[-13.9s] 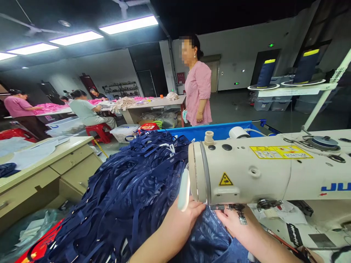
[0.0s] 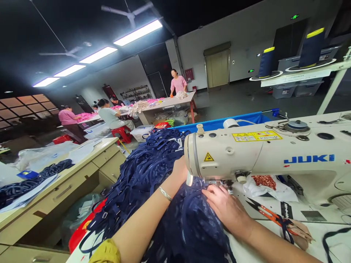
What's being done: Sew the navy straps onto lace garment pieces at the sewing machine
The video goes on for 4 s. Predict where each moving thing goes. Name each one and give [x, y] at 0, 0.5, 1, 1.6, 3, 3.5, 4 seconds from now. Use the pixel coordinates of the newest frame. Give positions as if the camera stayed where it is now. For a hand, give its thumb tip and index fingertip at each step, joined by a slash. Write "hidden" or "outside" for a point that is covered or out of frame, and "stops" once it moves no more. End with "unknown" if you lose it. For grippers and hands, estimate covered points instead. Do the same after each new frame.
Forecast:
navy lace garment piece: [199, 218] [197, 217] [196, 213] [189, 223] [209, 219] [207, 215] [207, 215]
right hand: [209, 199]/[202, 194] [211, 202]/[202, 198] [210, 199]/[204, 199] [200, 212]/[195, 198] [220, 183]/[218, 185] unknown

